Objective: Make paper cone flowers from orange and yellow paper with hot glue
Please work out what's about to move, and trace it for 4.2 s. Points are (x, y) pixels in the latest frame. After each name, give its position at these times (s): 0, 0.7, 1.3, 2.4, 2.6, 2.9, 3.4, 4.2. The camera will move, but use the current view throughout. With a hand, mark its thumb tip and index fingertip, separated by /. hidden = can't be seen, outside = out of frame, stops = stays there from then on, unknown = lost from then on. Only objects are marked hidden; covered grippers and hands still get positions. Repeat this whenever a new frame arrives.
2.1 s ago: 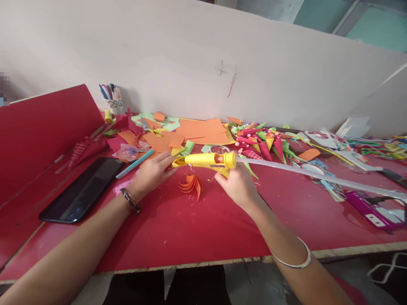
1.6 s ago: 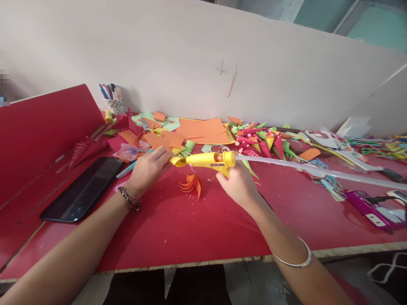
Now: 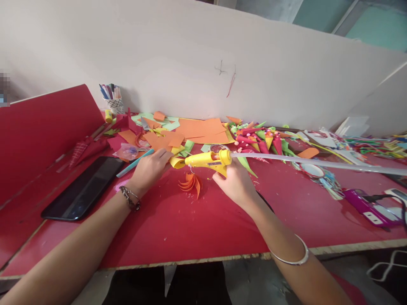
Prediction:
yellow hot glue gun: (211, 160) (204, 164) (206, 162) (276, 164) (280, 173) (293, 172) (291, 176) (292, 178)
yellow paper cone: (176, 161) (175, 165) (175, 165) (173, 154) stops
right hand: (219, 171)/(216, 162) (213, 174)/(209, 162) (212, 173)/(210, 163) (265, 175)/(270, 171) (273, 183)/(279, 180) (281, 180)/(282, 183) (286, 185)/(292, 175) (245, 173)/(250, 165)

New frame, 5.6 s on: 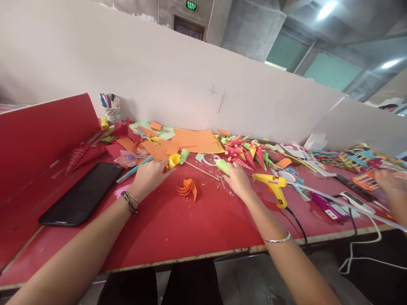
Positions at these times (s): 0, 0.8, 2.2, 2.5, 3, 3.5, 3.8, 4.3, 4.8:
yellow paper cone: (173, 161) (173, 161) (173, 162) (176, 165) (186, 178) (182, 174) (179, 176) (178, 179) (178, 181)
orange curled paper petals: (188, 189) (188, 189) (188, 189) (190, 186) (198, 170) (194, 173) (193, 175) (192, 174) (195, 172)
light green paper cone: (224, 167) (224, 157) (221, 147) (221, 147) hidden hidden hidden hidden hidden
left hand: (175, 167)/(165, 172) (174, 167)/(164, 171) (174, 170)/(165, 171) (177, 173)/(169, 173) (187, 183)/(186, 181) (188, 180)/(189, 174) (189, 180)/(190, 173) (190, 180)/(189, 177) (190, 182)/(191, 169)
right hand: (225, 174)/(226, 165) (225, 162)/(221, 169) (186, 193)/(183, 175) (191, 185)/(188, 183) (204, 170)/(203, 171) (199, 174)/(198, 174) (197, 176)/(196, 177) (197, 176)/(194, 172) (199, 174)/(198, 163)

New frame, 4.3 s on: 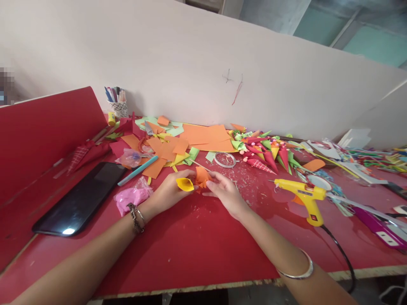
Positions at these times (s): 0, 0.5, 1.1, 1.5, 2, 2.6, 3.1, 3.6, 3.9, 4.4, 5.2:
yellow paper cone: (185, 184) (185, 186) (185, 187) (183, 184) (182, 183) (181, 183) (180, 177) (185, 176) (183, 172) (183, 174) (185, 176)
orange curled paper petals: (202, 177) (205, 175) (205, 182) (203, 179) (202, 179) (202, 179) (203, 179) (203, 178) (203, 180) (201, 182) (201, 188)
left hand: (198, 186)/(198, 181) (199, 188)/(200, 172) (197, 187)/(198, 184) (197, 184)/(193, 181) (194, 181)/(194, 182) (194, 181)/(194, 183) (194, 185)/(193, 181) (196, 189)/(191, 193) (197, 184)/(194, 185) (194, 184)/(192, 187) (195, 188)/(193, 192)
right hand: (207, 182)/(203, 175) (210, 179)/(209, 166) (212, 176)/(208, 179) (211, 178)/(210, 172) (210, 178)/(211, 179) (210, 180)/(212, 181) (212, 178)/(213, 181) (213, 177)/(214, 179) (212, 176)/(213, 179) (210, 179)/(210, 181) (194, 204)/(196, 175)

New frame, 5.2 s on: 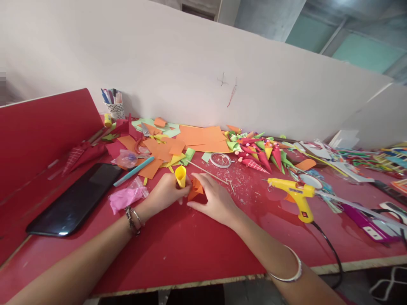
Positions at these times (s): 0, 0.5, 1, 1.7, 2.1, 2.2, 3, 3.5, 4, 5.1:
yellow paper cone: (181, 176) (182, 177) (181, 177) (183, 181) (188, 184) (189, 186) (192, 190) (193, 192) (192, 195) (194, 197)
orange curled paper petals: (196, 188) (197, 190) (199, 188) (203, 191) (206, 187) (207, 187) (206, 191) (206, 192) (204, 195) (204, 198)
left hand: (190, 188)/(189, 192) (191, 189)/(190, 193) (191, 188)/(189, 193) (196, 188)/(194, 191) (183, 190)/(182, 194) (183, 190)/(181, 193) (179, 187)/(180, 189) (189, 193)/(180, 194) (191, 200)/(187, 199) (191, 204)/(190, 201)
right hand: (189, 203)/(192, 175) (192, 202)/(190, 174) (194, 196)/(193, 178) (198, 196)/(195, 189) (202, 192)/(201, 190) (202, 192)/(201, 188) (203, 193)/(206, 193) (205, 194)/(210, 194) (208, 197)/(209, 197) (211, 195)/(206, 195)

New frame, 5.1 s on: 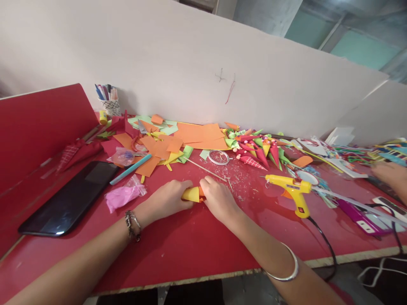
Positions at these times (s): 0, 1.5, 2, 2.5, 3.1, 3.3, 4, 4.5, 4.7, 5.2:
yellow paper cone: (191, 195) (186, 184) (188, 181) (188, 180) (188, 184) (189, 184) (186, 184) stops
orange curled paper petals: (202, 195) (200, 179) (201, 179) (199, 179) (201, 184) (202, 182) (198, 187) (198, 186) (197, 182) (196, 181)
left hand: (189, 201)/(188, 198) (184, 192)/(186, 190) (183, 189)/(185, 189) (184, 188)/(183, 185) (185, 190)/(189, 183) (185, 190)/(189, 182) (182, 187)/(181, 187) (180, 181)/(179, 183) stops
right hand: (209, 192)/(204, 193) (201, 180)/(196, 174) (201, 180)/(197, 178) (203, 181)/(196, 174) (201, 184)/(199, 178) (201, 185)/(199, 176) (199, 190)/(195, 186) (199, 192)/(193, 187) (201, 193)/(192, 188) (199, 194)/(188, 188)

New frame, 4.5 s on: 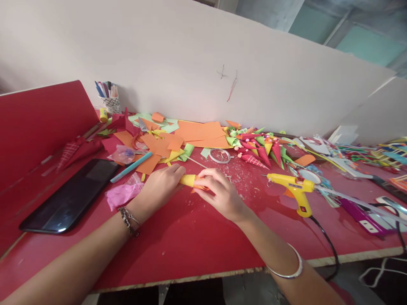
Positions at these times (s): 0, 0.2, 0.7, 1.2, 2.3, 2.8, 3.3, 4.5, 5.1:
left hand: (181, 180)/(180, 181) (182, 181)/(180, 178) (183, 182)/(179, 180) (184, 188)/(183, 187) (194, 194)/(187, 190) stops

